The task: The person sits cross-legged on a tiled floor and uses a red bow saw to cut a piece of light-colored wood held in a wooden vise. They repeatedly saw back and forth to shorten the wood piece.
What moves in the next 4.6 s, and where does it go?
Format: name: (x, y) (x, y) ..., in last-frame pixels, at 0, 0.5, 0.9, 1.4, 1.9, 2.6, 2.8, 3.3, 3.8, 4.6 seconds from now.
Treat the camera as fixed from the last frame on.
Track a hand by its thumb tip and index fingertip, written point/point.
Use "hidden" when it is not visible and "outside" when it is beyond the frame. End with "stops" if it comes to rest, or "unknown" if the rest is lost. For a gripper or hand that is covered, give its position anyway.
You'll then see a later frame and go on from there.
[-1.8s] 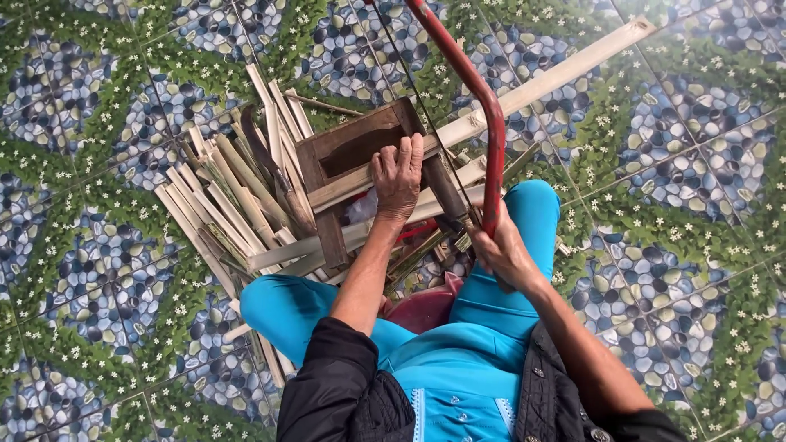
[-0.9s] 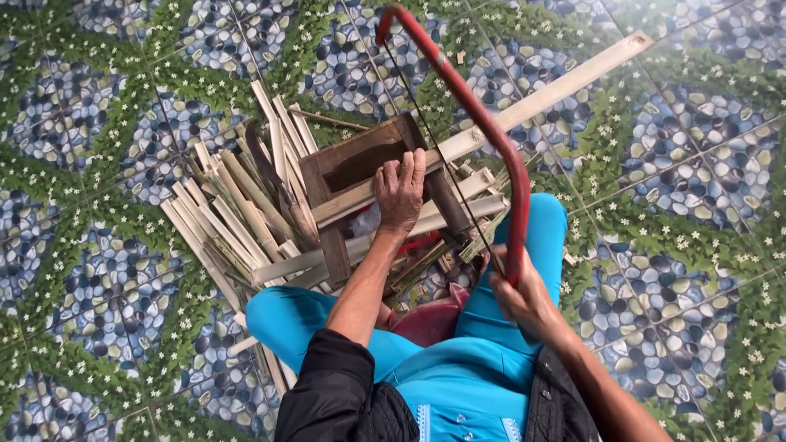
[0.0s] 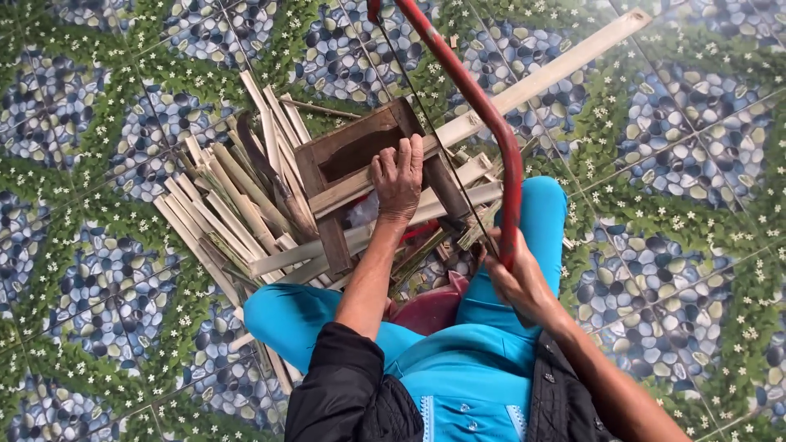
red bow saw: (476, 98) (469, 81) (475, 88) (486, 112) (488, 127) (491, 126) (470, 74) (500, 119) (497, 127) (488, 95)
right hand: (487, 261)/(485, 235) (478, 241)/(473, 215) (485, 250)/(482, 224) (493, 274)/(491, 245) (498, 286)/(496, 263) (496, 285)/(497, 258) (471, 227)/(469, 204) (495, 271)/(493, 244) (499, 290)/(497, 262) (485, 251)/(482, 227)

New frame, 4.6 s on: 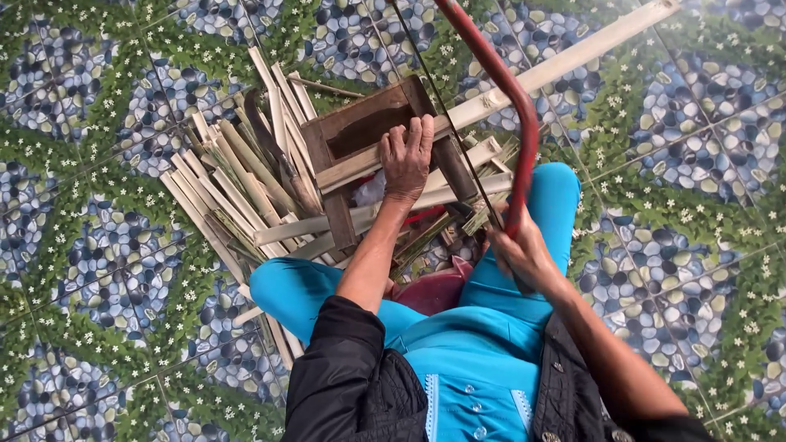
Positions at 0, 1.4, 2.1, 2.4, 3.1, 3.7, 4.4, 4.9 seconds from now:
red bow saw: (501, 75) (475, 50) (484, 46) (501, 104) (513, 104) (513, 106) (510, 112) (482, 54)
right hand: (490, 235)/(488, 211) (477, 214)/(487, 194) (481, 208)/(490, 187) (512, 279)/(525, 256) (521, 283)/(532, 256) (520, 288)/(533, 264) (523, 292)/(532, 261) (483, 221)/(496, 201)

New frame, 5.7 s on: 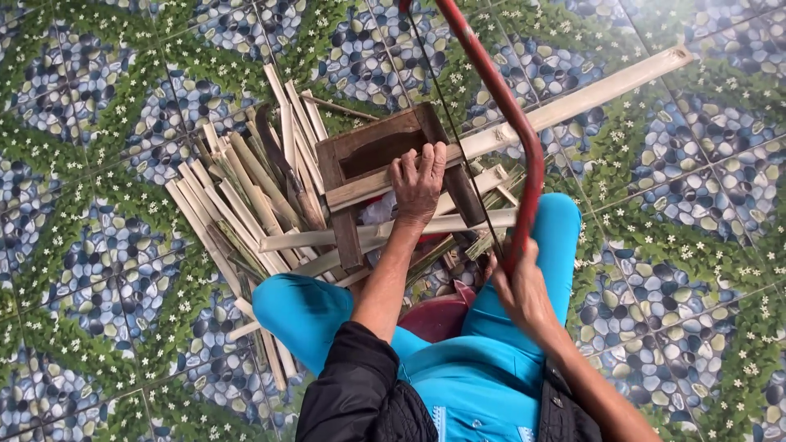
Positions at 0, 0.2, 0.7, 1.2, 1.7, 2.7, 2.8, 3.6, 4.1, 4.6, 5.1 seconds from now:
red bow saw: (506, 102) (510, 144) (491, 86) (500, 121) (500, 100) (494, 109) (501, 136) (505, 149) (491, 107) (479, 75) (500, 147)
left hand: (439, 151)/(439, 144) (438, 149)/(439, 140) (441, 167)/(440, 141) (446, 167)/(442, 141) (445, 162)/(441, 138) stops
right hand: (496, 267)/(511, 248) (519, 319)/(531, 290) (484, 234)/(495, 210) (504, 279)/(516, 256) (495, 255)/(508, 234) (496, 261)/(506, 241) (512, 298)/(522, 273) (519, 311)/(533, 288) (500, 267)/(511, 243) (480, 233)/(494, 210) (519, 313)/(531, 290)

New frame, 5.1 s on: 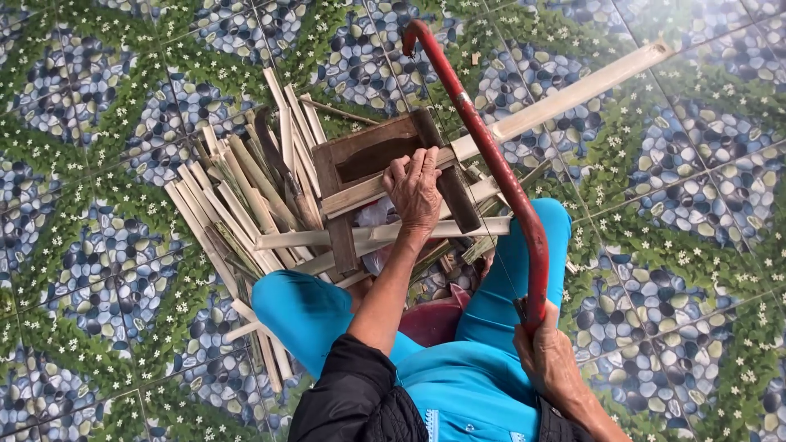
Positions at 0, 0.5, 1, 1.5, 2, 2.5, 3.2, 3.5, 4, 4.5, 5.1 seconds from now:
red bow saw: (494, 157) (475, 117) (474, 94) (499, 157) (457, 79) (458, 84) (498, 171) (493, 171) (500, 169) (502, 167) (514, 160)
right hand: (512, 323)/(525, 300) (493, 277)/(504, 252) (487, 259)/(499, 235) (516, 335)/(530, 315) (469, 229)/(482, 205) (471, 232)/(481, 207) (530, 352)/(544, 315) stops

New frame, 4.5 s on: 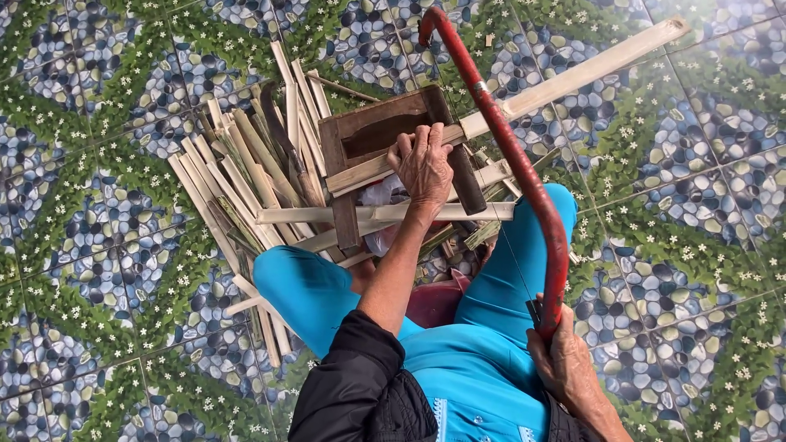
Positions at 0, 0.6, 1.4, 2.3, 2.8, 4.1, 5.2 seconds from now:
red bow saw: (513, 151) (527, 144) (512, 145) (506, 138) (509, 128) (544, 112) (526, 84)
right hand: (533, 336)/(545, 296) (533, 336)/(542, 298) (530, 332)/(541, 295) (518, 316)/(526, 283) (508, 289)/(518, 261) (514, 280)/(518, 248) (500, 251)/(503, 219)

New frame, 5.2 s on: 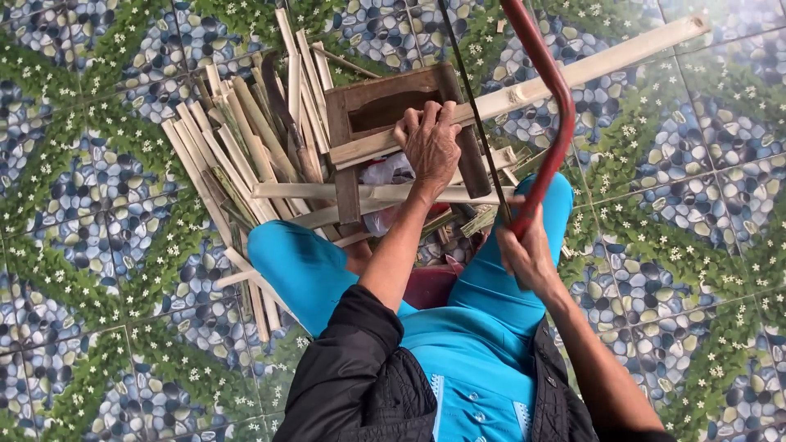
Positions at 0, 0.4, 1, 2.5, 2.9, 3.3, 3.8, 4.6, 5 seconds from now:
red bow saw: (544, 64) (553, 78) (532, 52) (557, 110) (531, 37) (559, 111) (528, 32) (522, 35) (523, 36)
right hand: (502, 234)/(508, 203) (508, 243)/(514, 214) (494, 215)/(499, 186) (516, 281)/(527, 249) (491, 203)/(500, 174) (518, 288)/(525, 256) (490, 202)/(498, 172) stops

